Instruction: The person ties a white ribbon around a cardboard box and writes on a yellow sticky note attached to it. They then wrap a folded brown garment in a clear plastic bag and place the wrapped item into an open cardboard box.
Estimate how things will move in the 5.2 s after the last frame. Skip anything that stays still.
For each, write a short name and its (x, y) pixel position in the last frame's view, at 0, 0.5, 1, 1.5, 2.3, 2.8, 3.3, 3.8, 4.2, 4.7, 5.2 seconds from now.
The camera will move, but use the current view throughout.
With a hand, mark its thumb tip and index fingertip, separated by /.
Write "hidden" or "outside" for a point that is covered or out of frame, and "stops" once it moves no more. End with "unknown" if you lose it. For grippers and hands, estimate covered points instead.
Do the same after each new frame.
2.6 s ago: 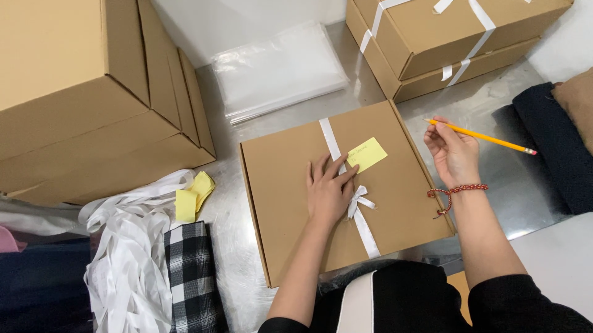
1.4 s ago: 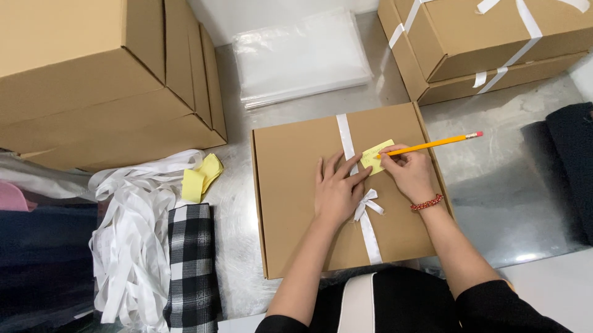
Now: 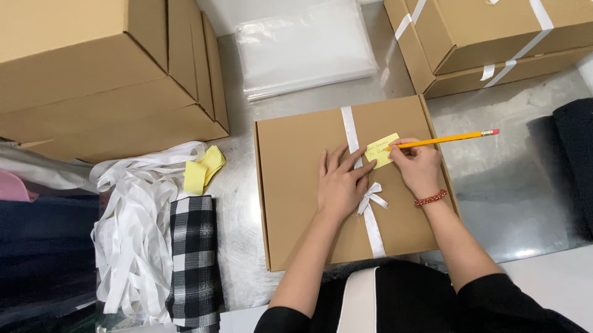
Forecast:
yellow pencil: (443, 140) (447, 137) (449, 137) (456, 138) (372, 179) (391, 171) (376, 181) (258, 209) (159, 235) (168, 272) (168, 272)
yellow sticky note with writing: (382, 151) (382, 151) (382, 151) (382, 151) (382, 140) (376, 143) stops
left hand: (364, 176)/(375, 164) (365, 175)/(374, 164) (365, 176)/(374, 165) (365, 175)/(374, 164) (357, 168)/(360, 143) (360, 168)/(360, 146) (336, 161)/(332, 145) (266, 203)/(264, 196) (166, 251)/(165, 250) (176, 225)/(168, 219) (253, 188)/(270, 191)
right hand: (393, 150)/(392, 147) (398, 149)/(396, 145) (400, 148)/(399, 144) (404, 147)/(401, 143) (372, 160)/(372, 156) (386, 152)/(380, 146) (367, 159)/(372, 127) (269, 185)/(256, 147) (272, 197)/(264, 164) (339, 150)/(333, 134) (455, 179)/(437, 200)

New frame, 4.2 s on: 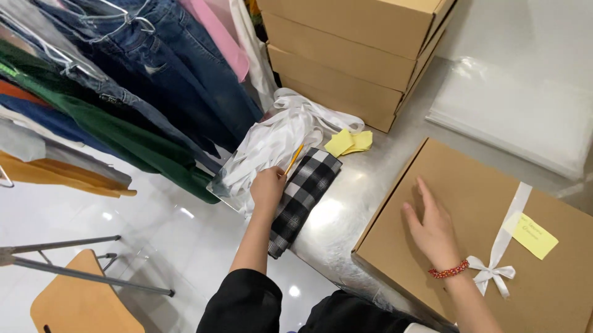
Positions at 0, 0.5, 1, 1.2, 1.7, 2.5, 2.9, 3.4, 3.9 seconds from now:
yellow pencil: (292, 163) (290, 186) stops
cardboard box with white ribbon bow: (491, 250) (491, 250) (498, 257) (502, 259) (570, 232) outside outside outside outside
left hand: (284, 177)/(283, 176) (315, 166)/(314, 158) (389, 186)/(393, 199) (399, 188)/(402, 198) (421, 168)/(421, 164) outside outside outside (443, 122)/(441, 109)
right hand: (404, 204)/(418, 176) (507, 216)/(511, 199) outside outside outside outside outside outside (556, 126)/(567, 138)

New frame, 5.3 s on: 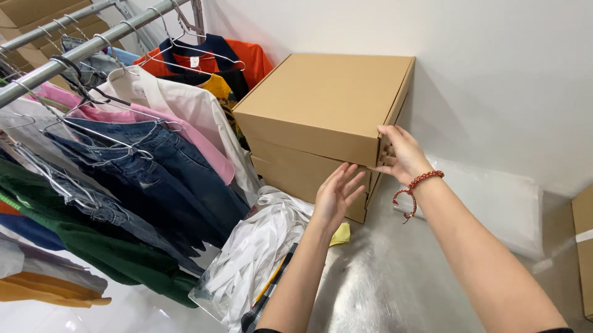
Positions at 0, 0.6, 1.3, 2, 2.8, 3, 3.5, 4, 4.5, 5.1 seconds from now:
plain cardboard box: (326, 100) (438, 136) (471, 163) (320, 103) (309, 103) stops
clear plastic bag: (482, 205) (482, 205) (482, 205) (482, 205) (482, 205) (478, 190) (478, 193) (493, 213) (478, 279) outside
left hand: (342, 173)/(346, 163) (301, 176)/(310, 191) (323, 192)/(342, 180) (367, 190)/(348, 164) (407, 215)/(394, 204) (401, 214)/(386, 206) (400, 209)/(391, 208) (425, 211)/(408, 180) (386, 231)/(386, 218) (396, 296)/(388, 271)
right hand: (378, 125)/(395, 129) (588, 226)/(555, 210) outside (396, 139)/(393, 148) (532, 258)/(541, 253) (540, 257)/(547, 252) (545, 259)/(548, 260) (586, 250)/(583, 250) (580, 304)/(592, 282) outside

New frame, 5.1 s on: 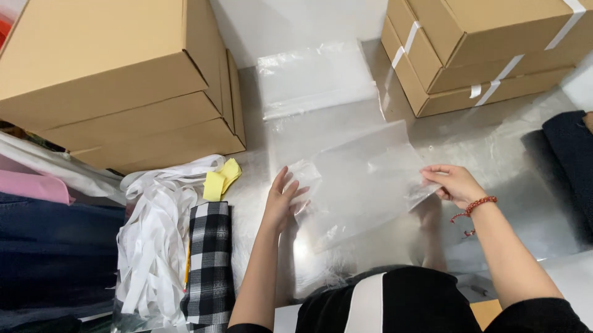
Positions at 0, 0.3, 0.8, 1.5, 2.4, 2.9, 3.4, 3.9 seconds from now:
clear plastic bag: (352, 180) (351, 181) (338, 182) (335, 165) (355, 196) (328, 143) (321, 148) (322, 157)
left hand: (297, 182)/(284, 168) (302, 193)/(276, 181) (291, 196)/(284, 188) (303, 123)/(308, 108) (273, 179)/(277, 177) (330, 137)/(328, 117) (355, 207)/(350, 186) (397, 201)/(399, 186)
right hand: (423, 173)/(422, 172) (425, 204)/(424, 211) (388, 149)/(396, 142) (369, 224)/(389, 242) (419, 171)/(423, 172) (387, 190)/(386, 190) (428, 161)/(418, 168) (412, 181)/(410, 189)

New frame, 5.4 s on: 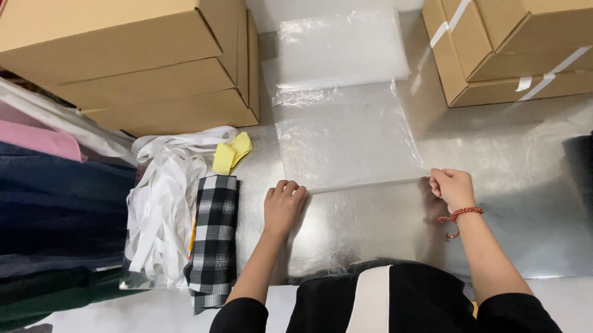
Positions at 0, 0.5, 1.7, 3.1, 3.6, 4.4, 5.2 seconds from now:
clear plastic bag: (345, 130) (350, 131) (359, 126) (375, 118) (371, 120) (362, 127) (363, 119)
rolled tan-brown garment: hidden hidden hidden outside outside (438, 221) (393, 152)
left hand: (304, 194)/(301, 196) (318, 196)/(306, 185) (337, 175)/(346, 151) (371, 189)/(385, 163) (372, 188)/(379, 160) (353, 184)/(368, 166) (359, 192)/(377, 171)
right hand: (431, 173)/(430, 181) (435, 170)/(434, 177) (339, 154)/(343, 137) outside outside (437, 244)/(431, 211) (391, 160)/(392, 158)

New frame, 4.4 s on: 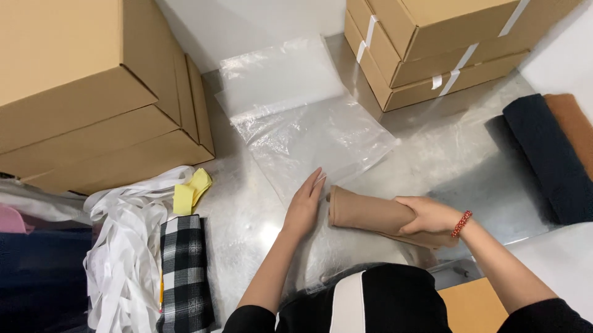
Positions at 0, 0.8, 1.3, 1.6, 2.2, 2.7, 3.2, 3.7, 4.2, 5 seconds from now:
clear plastic bag: (310, 143) (307, 136) (318, 139) (318, 140) (314, 144) (316, 148) (313, 145) (302, 155) (311, 180) (321, 179)
rolled tan-brown garment: (385, 216) (341, 162) (329, 148) (326, 147) (319, 153) (320, 153) (309, 139) (299, 136) (308, 165) (304, 148)
left hand: (313, 198)/(323, 178) (318, 204)/(329, 181) (301, 198)/(306, 185) (285, 196)/(279, 183) (298, 208)/(300, 201) (311, 204)/(278, 190) (301, 199)/(273, 179) (291, 220)/(282, 188) (276, 245)/(266, 243) (327, 240)/(327, 238)
right hand: (398, 237)/(388, 208) (342, 168)/(344, 166) (321, 146)/(316, 158) (315, 152)/(313, 159) (313, 170)/(333, 142) (336, 178)/(309, 164) (313, 166)/(297, 162) (289, 170)/(282, 144) (317, 203)/(313, 169) (306, 174)/(302, 152)

